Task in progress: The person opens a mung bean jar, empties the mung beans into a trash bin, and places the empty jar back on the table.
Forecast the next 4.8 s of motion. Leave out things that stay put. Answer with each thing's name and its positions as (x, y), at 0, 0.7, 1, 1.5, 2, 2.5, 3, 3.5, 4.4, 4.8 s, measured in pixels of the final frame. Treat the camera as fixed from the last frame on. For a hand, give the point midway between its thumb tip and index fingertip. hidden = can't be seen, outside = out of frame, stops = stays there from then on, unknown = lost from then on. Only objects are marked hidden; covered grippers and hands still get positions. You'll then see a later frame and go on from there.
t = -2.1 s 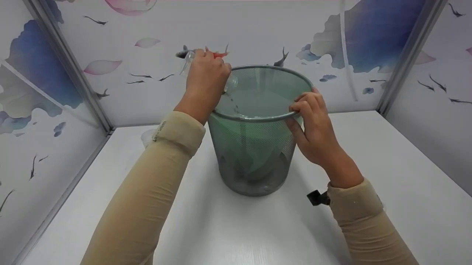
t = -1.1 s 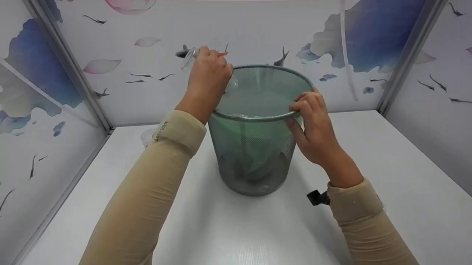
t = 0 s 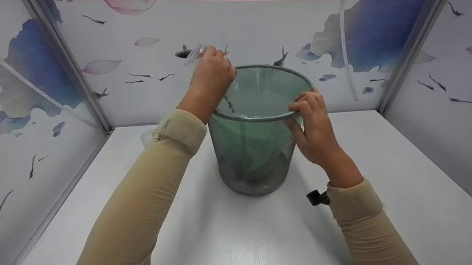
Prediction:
clear plastic jar: (209, 68) (211, 69) (211, 70) (210, 69) (210, 69) (208, 62) (161, 87) (135, 145) (129, 201) (133, 206)
left hand: (221, 75) (223, 75) (224, 76) (220, 77) (221, 76) (216, 61) (182, 86) (153, 136) (145, 188) (148, 196)

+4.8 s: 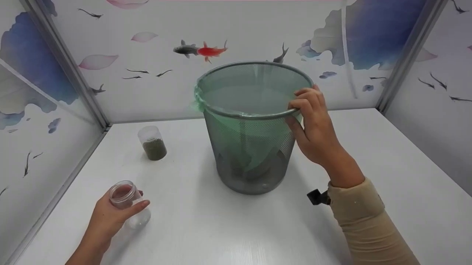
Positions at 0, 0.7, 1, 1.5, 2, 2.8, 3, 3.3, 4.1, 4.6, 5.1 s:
clear plastic jar: (130, 204) (114, 207) stops
clear jar of mung beans: (153, 144) (153, 144) (153, 144) (153, 144) (153, 144) (153, 144) (153, 144) (153, 144) (157, 143) (159, 145) (166, 141)
clear plastic jar lid: (149, 132) (149, 132) (149, 132) (149, 132) (149, 132) (149, 132) (149, 132) (149, 132) (150, 133) (154, 136) (159, 131)
left hand: (146, 193) (132, 197) (130, 195) (130, 194) (114, 171) (171, 134) (158, 132) (153, 136) (158, 136) (161, 141) (168, 137)

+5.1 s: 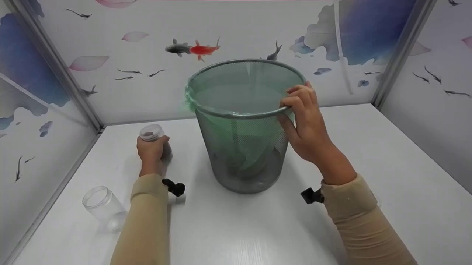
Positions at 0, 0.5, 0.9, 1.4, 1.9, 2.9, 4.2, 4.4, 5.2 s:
clear jar of mung beans: (156, 143) (165, 138) (170, 148) (183, 171) (223, 197) (250, 213) stops
clear plastic jar lid: (151, 132) (161, 126) (166, 137) (179, 160) (223, 185) (251, 201) (251, 205) stops
left hand: (162, 137) (171, 130) (179, 141) (197, 165) (238, 190) (266, 209) (265, 214) (265, 215) (266, 210)
right hand: (282, 111) (281, 111) (281, 111) (282, 111) (282, 111) (281, 114) (279, 112) (286, 112) (241, 204)

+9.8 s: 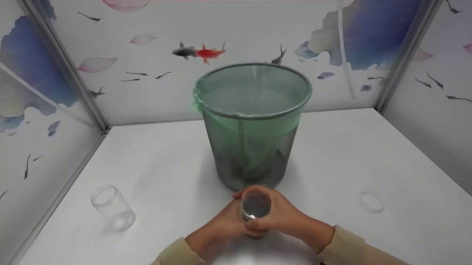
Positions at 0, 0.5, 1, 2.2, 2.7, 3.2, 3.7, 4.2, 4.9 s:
right hand: (247, 212) (247, 203) (248, 205) (250, 207) (249, 208) (251, 202) stops

